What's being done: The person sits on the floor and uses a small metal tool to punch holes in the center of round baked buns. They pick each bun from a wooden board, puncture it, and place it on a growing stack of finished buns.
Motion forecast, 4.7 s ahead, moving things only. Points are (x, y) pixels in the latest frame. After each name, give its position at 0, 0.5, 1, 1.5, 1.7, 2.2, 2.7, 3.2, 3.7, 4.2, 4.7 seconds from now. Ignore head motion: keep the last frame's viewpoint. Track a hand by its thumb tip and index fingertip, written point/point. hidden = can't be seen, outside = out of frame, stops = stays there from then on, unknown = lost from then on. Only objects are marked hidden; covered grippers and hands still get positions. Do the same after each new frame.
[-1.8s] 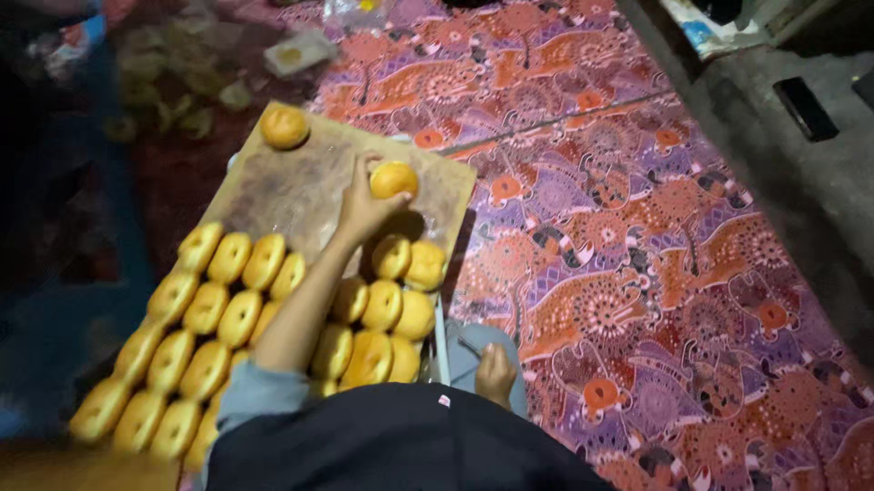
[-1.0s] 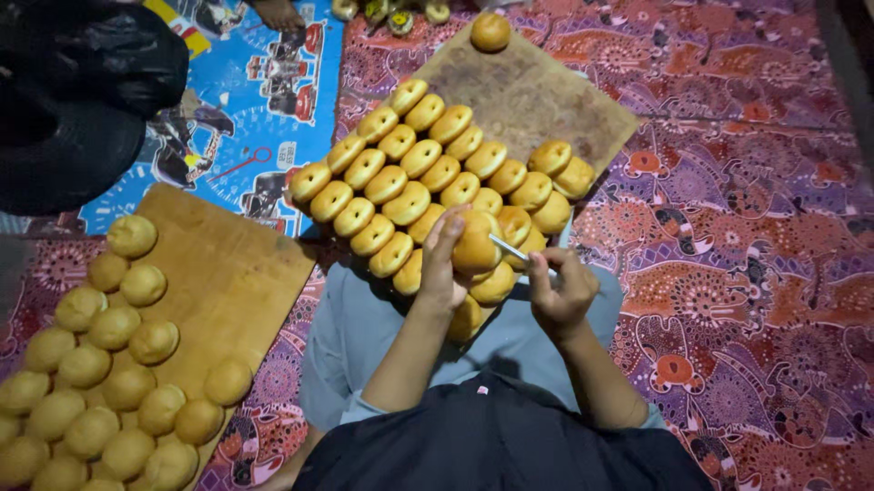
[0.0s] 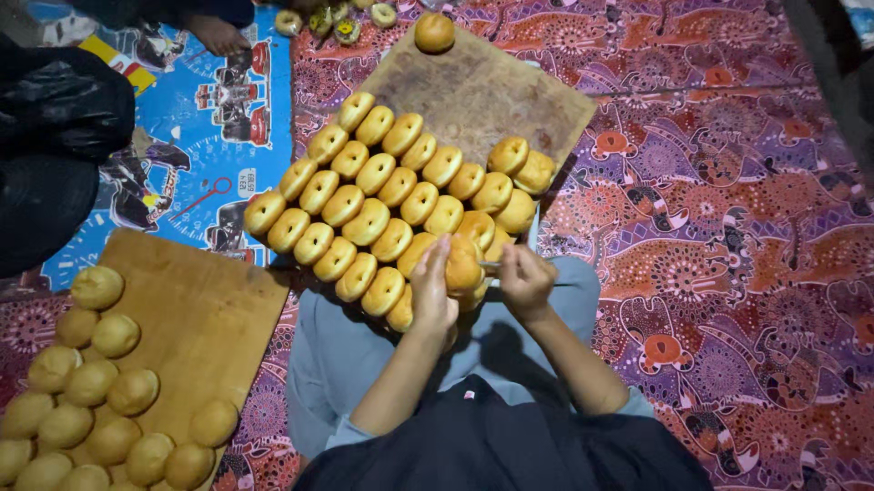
small metal punching tool: (497, 265) (567, 223) (631, 186) (551, 276) (558, 264) (575, 231) (474, 260) hidden hidden hidden hidden
round golden bun: (460, 266) (493, 243) (503, 137) (490, 137) stops
round golden bun: (434, 33) (434, 33) (434, 33) (434, 33) (437, 28) (483, 136) (426, 250) (443, 269) (464, 275) (463, 261) (482, 235)
left hand: (446, 243)/(450, 235) (483, 224)/(487, 216) (492, 151)/(509, 119) (454, 85)/(455, 71) (433, 15)/(405, 8) (483, 123)/(481, 109) (380, 235)/(406, 222) (427, 241)/(445, 236) (451, 243)/(465, 240) (445, 233)/(459, 229) (468, 211)/(476, 205)
right hand: (500, 239)/(498, 254) (526, 214)/(526, 228) (668, 175)/(651, 182) (573, 272)/(573, 280) (580, 260)/(575, 268) (597, 233)/(589, 239) (493, 251)/(496, 259) (456, 249)/(466, 260) (483, 244)/(487, 255) (474, 234)/(481, 250) (504, 201)/(509, 218)

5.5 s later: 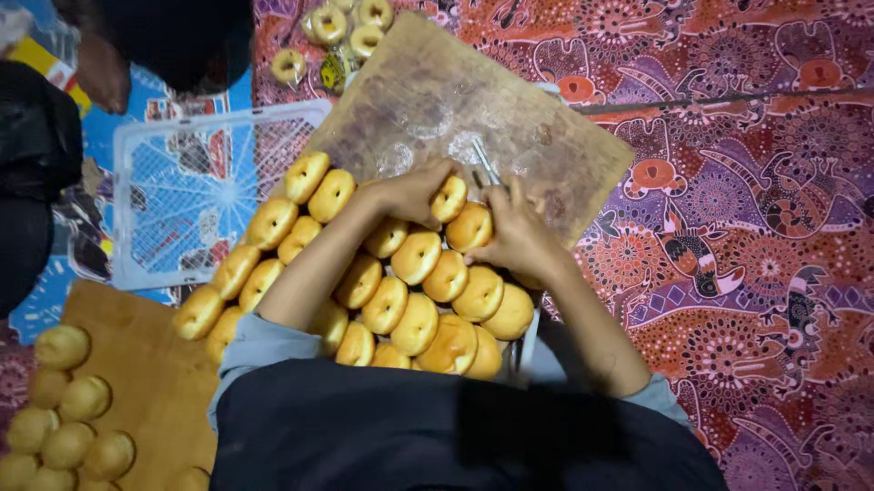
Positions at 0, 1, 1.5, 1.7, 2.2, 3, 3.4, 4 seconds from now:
small metal punching tool: (486, 164) (488, 398) (354, 463) (365, 462) (376, 469) outside hidden hidden
round golden bun: (191, 481) (191, 481) (191, 481) (191, 481) (191, 481) (326, 455) (371, 433) (385, 406)
left hand: (437, 229)/(461, 171) outside outside outside outside (285, 475)/(291, 434) (342, 430)/(349, 406) (350, 399)/(361, 376)
right hand: (467, 260)/(483, 189) (506, 390)/(507, 394) (369, 460)/(369, 456) (380, 463)/(385, 459) (400, 477)/(399, 469) outside (364, 454)/(382, 462) (372, 431)/(388, 428)

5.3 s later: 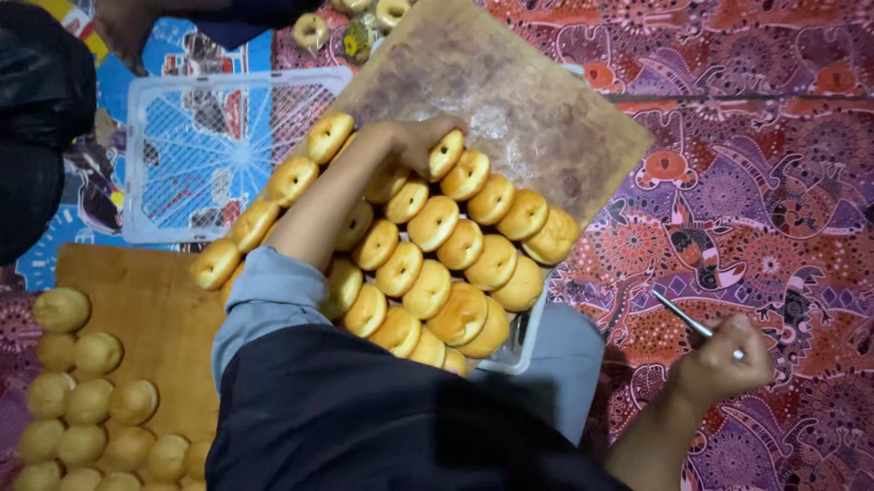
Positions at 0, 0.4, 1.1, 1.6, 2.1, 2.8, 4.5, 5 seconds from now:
small metal punching tool: (691, 321) (664, 325) (357, 354) (347, 441) hidden hidden hidden (338, 357)
round golden bun: (445, 153) (465, 153) stops
round pale yellow bun: (97, 353) (97, 353) (126, 317) (334, 400) (457, 378) (481, 257) (451, 125) (451, 125)
wrinkled pale yellow bun: (61, 310) (61, 310) (61, 310) (61, 310) (61, 310) (61, 310) (92, 303) (251, 315)
left hand: (427, 183)/(467, 134) (293, 223)/(273, 190) (114, 331)/(81, 336) (296, 420)/(309, 382) (425, 369)/(434, 343) (481, 242)/(482, 220) (67, 318)/(46, 333) (192, 344)/(194, 320)
right hand: (740, 319)/(710, 327) (659, 320)/(643, 324) (368, 335)/(373, 340) (362, 439)/(371, 446) (487, 382)/(492, 389) (506, 231)/(512, 247) unknown

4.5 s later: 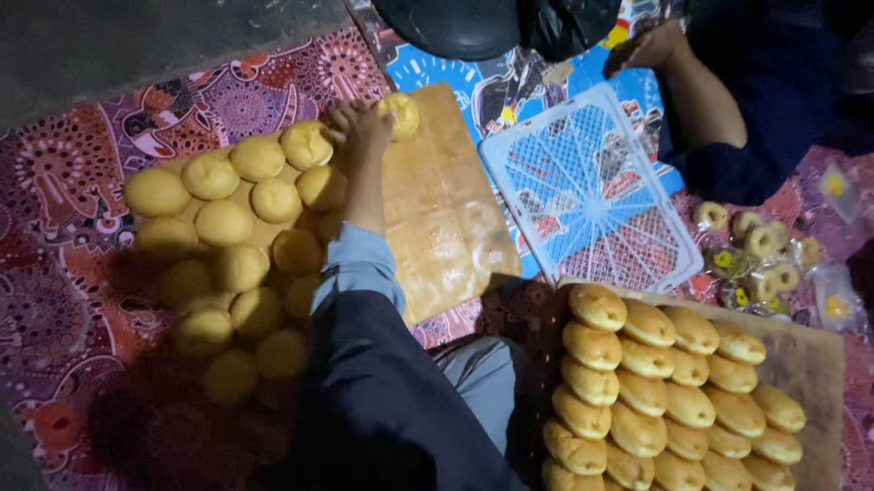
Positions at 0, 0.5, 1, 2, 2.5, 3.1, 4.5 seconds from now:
small metal punching tool: hidden (624, 442) outside outside hidden hidden hidden
wrinkled pale yellow bun: (397, 116) (531, 300) outside outside outside outside (828, 356)
left hand: (398, 114)/(370, 100) (524, 283)/(522, 261) outside outside outside outside (404, 219)/(377, 208)

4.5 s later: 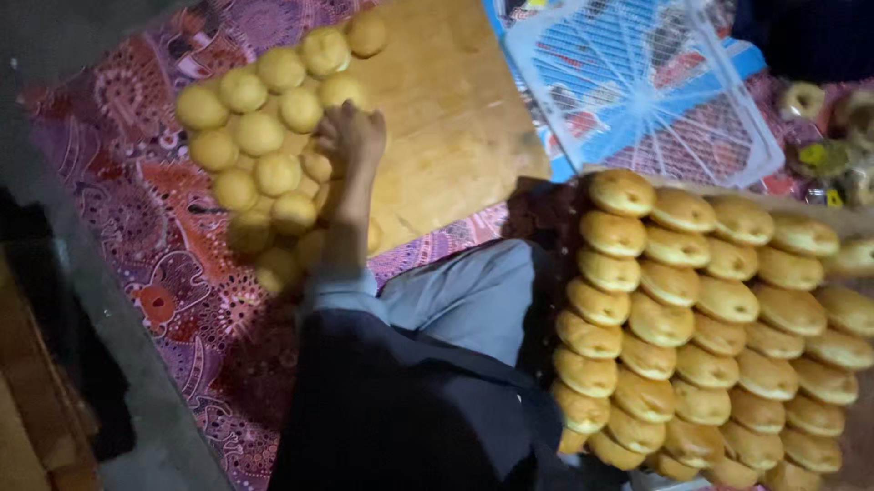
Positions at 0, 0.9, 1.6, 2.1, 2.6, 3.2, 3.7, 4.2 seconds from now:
wrinkled pale yellow bun: (854, 256) (854, 256) (854, 256) (854, 256) (854, 256) (852, 242) (862, 252) outside
round golden bun: hidden (620, 432) (657, 443) (662, 423) (850, 317) outside outside outside
left hand: (394, 114)/(364, 103) (661, 438)/(674, 422) (682, 425)/(691, 416) (702, 407)/(714, 401) (812, 354)/outside (839, 189)/outside (826, 229)/outside (644, 140)/(658, 110)
right hand: (748, 455)/(758, 453) (671, 467)/(670, 486) (720, 470)/(706, 488) (741, 442)/(728, 459) outside (873, 252)/outside outside outside

